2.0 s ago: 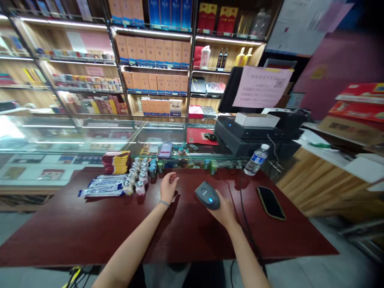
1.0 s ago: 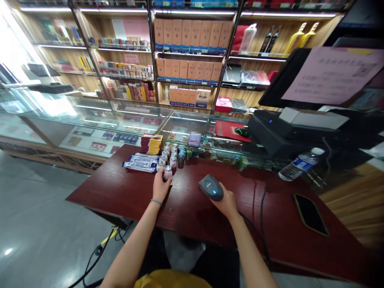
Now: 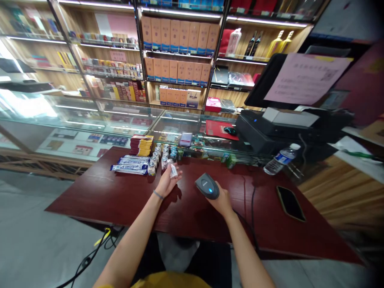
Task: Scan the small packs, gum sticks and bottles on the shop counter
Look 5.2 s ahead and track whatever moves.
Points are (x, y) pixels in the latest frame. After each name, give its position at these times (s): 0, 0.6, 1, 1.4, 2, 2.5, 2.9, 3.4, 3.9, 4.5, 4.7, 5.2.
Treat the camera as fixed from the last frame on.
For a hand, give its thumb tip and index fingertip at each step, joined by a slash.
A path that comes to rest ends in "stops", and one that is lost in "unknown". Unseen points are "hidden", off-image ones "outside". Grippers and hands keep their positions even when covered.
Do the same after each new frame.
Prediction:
gray barcode scanner: (207, 186) (208, 192) (220, 190) (240, 189) (244, 190) (235, 187) (209, 187) (202, 187) (199, 188) (200, 189) (198, 192) (204, 191)
small pink-and-white bottle: (173, 170) (186, 165) (194, 161) (216, 156) stops
small yellow-and-white bottle: (152, 170) (152, 170) (152, 170) (152, 170) (152, 170) (152, 170) (152, 170) (151, 169) (154, 169) (176, 170) stops
right hand: (207, 193)/(209, 187) (212, 199)/(210, 190) (222, 197)/(222, 186) (240, 195)/(241, 187) (244, 196)/(245, 188) (234, 192)/(235, 185) (208, 192)/(210, 185) (201, 191)/(202, 185) (202, 193)/(201, 185) (203, 198)/(201, 184) (202, 199)/(200, 189) (209, 198)/(207, 188)

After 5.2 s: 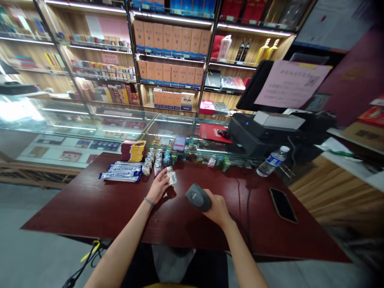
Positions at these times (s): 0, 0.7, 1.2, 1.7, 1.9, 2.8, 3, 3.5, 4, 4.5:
gray barcode scanner: (198, 198) (235, 199) (242, 199) (242, 199) (242, 199) (216, 195) (205, 194) (202, 193) (201, 194) (192, 203)
small yellow-and-white bottle: (172, 176) (207, 169) (212, 165) (205, 161) stops
small pink-and-white bottle: (158, 168) (158, 168) (158, 168) (158, 168) (158, 168) (158, 168) (158, 168) (160, 169) (164, 175) (161, 177)
left hand: (170, 177)/(169, 169) (210, 174)/(206, 168) (215, 170)/(211, 165) (207, 166)/(204, 162) (206, 164)/(204, 161) (166, 172)/(161, 168) (158, 172)/(153, 165) (161, 175)/(160, 166) (161, 174)/(159, 167) (157, 171)/(165, 171)
right hand: (203, 205)/(201, 194) (236, 205)/(236, 195) (245, 206)/(245, 197) (245, 206)/(245, 197) (244, 206)/(245, 198) (217, 200)/(218, 191) (206, 198)/(207, 190) (203, 200)/(203, 190) (203, 201)/(202, 190) (198, 210)/(194, 196)

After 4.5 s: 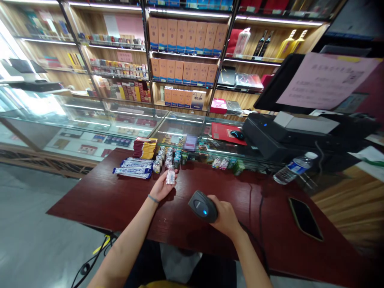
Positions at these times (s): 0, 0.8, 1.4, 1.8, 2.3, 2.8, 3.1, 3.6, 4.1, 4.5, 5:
gray barcode scanner: (203, 206) (228, 202) (255, 209) (258, 209) (253, 207) (217, 198) (212, 195) (212, 197) (217, 198) (210, 204) (216, 204)
small pink-and-white bottle: (171, 176) (194, 171) (225, 168) stops
small yellow-and-white bottle: (157, 166) (157, 166) (157, 166) (157, 166) (157, 166) (157, 166) (156, 166) (159, 166) (183, 173) stops
left hand: (168, 170)/(176, 171) (194, 172)/(193, 168) (226, 172)/(224, 167) (227, 170)/(225, 166) (216, 173)/(212, 167) (162, 171)/(159, 169) (161, 169)/(154, 161) (161, 171)/(159, 161) (181, 174)/(179, 165) (182, 176)/(182, 168) (185, 177)/(184, 169)
right hand: (209, 214)/(206, 199) (231, 210)/(231, 197) (258, 216)/(258, 204) (260, 216)/(261, 204) (256, 214)/(256, 204) (218, 202)/(218, 195) (212, 201)/(213, 193) (213, 202)/(213, 193) (218, 205)/(218, 194) (216, 213)/(214, 199) (220, 212)/(219, 198)

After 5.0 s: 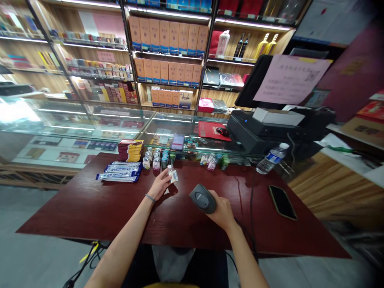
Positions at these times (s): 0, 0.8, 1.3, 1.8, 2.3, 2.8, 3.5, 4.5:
gray barcode scanner: (203, 199) (237, 201) (238, 200) (233, 198) (207, 193) (200, 192) (200, 194) (195, 200)
small yellow-and-white bottle: (173, 174) (203, 164) stops
small pink-and-white bottle: (157, 164) (157, 164) (157, 164) (157, 164) (157, 164) (157, 164) (157, 164) (167, 172)
left hand: (172, 176)/(172, 169) (206, 171)/(202, 164) (208, 168)/(204, 162) (203, 170)/(198, 162) (159, 170)/(156, 168) (161, 169)/(154, 159) (160, 168)/(154, 159) (165, 174)/(166, 167)
right hand: (207, 206)/(205, 194) (239, 208)/(241, 196) (241, 208)/(241, 197) (236, 205)/(235, 195) (209, 200)/(209, 190) (202, 199)/(202, 189) (202, 201)/(202, 191) (200, 207)/(198, 197)

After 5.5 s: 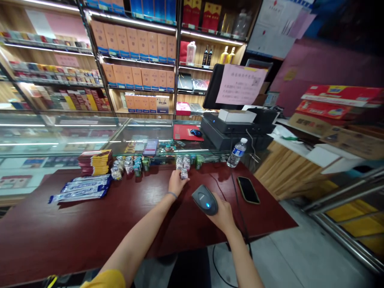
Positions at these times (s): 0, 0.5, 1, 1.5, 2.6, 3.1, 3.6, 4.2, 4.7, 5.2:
gray barcode scanner: (205, 200) (210, 201) (208, 200) (179, 197) (176, 197) (170, 206) (176, 203) (205, 198) (220, 195) (221, 195)
blue-green gum pack: (137, 170) (137, 170) (137, 170) (136, 170) (141, 175) (141, 177) (146, 178) (186, 156) (194, 157) (193, 159)
left hand: (188, 179)/(184, 175) (194, 174)/(188, 170) (184, 174)/(177, 167) (138, 173)/(130, 168) (139, 177)/(140, 174) (140, 177)/(140, 175) (145, 178)/(144, 172) (185, 156)/(186, 150) (194, 157)/(195, 153) (194, 160)/(193, 157)
right hand: (209, 208)/(207, 196) (213, 207)/(212, 196) (210, 207)/(209, 198) (183, 203)/(181, 193) (179, 204)/(178, 193) (175, 210)/(173, 200) (180, 210)/(179, 199) (208, 206)/(207, 195) (221, 202)/(222, 193) (221, 201)/(223, 192)

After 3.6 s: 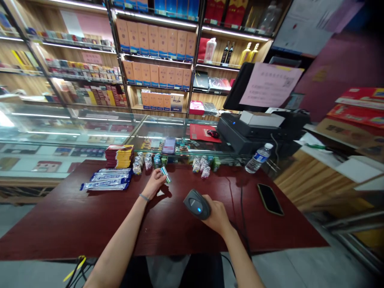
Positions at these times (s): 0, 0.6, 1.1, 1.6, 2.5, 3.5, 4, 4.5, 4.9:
gray barcode scanner: (197, 205) (228, 203) (244, 202) (244, 202) (242, 202) (230, 198) (196, 193) stops
blue-green gum pack: (166, 175) (206, 157) (212, 159) stops
blue-green gum pack: (157, 162) (157, 162) (157, 162) (157, 162) (157, 162) (157, 162) (157, 162) (157, 165) (164, 172)
left hand: (166, 176)/(164, 169) (206, 157)/(206, 151) (213, 159)/(214, 155) (212, 162)/(211, 158) (211, 163)/(210, 160) (196, 159)/(197, 156) (153, 170)/(152, 163) (158, 167)/(158, 162) (160, 171)/(159, 166)
right hand: (201, 212)/(200, 201) (230, 211)/(230, 200) (244, 209)/(245, 199) (245, 209)/(247, 199) (244, 209)/(246, 201) (232, 207)/(232, 197) (198, 200)/(199, 192) stops

